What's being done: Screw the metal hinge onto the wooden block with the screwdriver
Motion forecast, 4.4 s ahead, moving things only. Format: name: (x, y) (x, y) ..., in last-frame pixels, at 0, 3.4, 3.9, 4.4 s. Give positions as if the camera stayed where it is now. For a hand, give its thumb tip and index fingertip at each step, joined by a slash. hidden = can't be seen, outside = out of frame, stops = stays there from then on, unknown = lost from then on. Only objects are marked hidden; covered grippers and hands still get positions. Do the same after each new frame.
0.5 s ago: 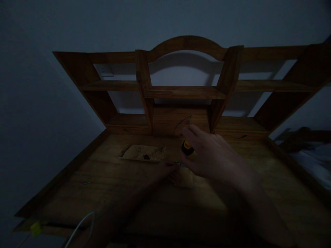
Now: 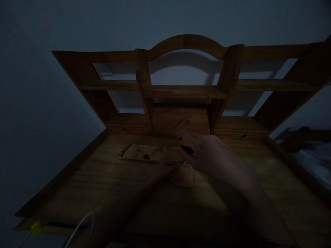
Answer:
yellow and black screwdriver: (187, 149) (231, 189) (210, 164) (205, 163)
right hand: (182, 148)/(181, 144) (230, 204)/(221, 196) (203, 167)/(202, 170) (200, 165)/(201, 170)

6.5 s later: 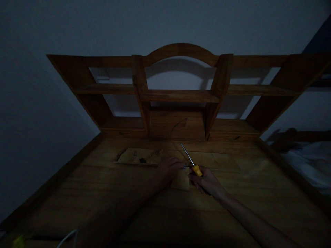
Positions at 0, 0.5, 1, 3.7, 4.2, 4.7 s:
yellow and black screwdriver: (197, 170) (196, 170) (197, 170) (207, 149) (207, 148) (194, 148)
left hand: (182, 168)/(186, 166) (182, 173)/(188, 169) (186, 174)/(187, 173) (178, 165)/(181, 172) stops
right hand: (189, 176)/(190, 173) (189, 176)/(190, 174) (190, 176)/(190, 173) (215, 158)/(208, 148) (207, 151)/(208, 134) (193, 152)/(193, 138)

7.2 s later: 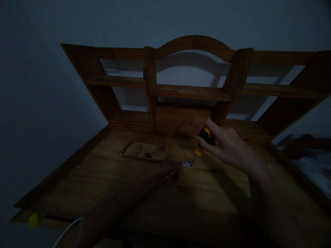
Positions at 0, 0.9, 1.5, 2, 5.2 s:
right hand: (199, 139)/(203, 136) (200, 139)/(205, 135) (199, 140)/(202, 136) (199, 139)/(201, 134) (196, 142)/(196, 136)

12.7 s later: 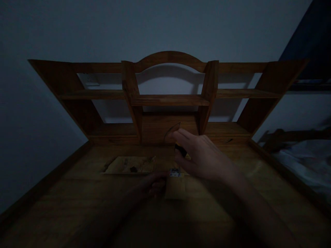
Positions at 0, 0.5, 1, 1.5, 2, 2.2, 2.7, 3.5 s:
right hand: (176, 150)/(174, 147) (173, 149)/(173, 144) (173, 154)/(170, 146) (176, 155)/(171, 145) (173, 155)/(169, 146) (174, 156)/(171, 145) (176, 155)/(170, 142) (174, 152)/(181, 143)

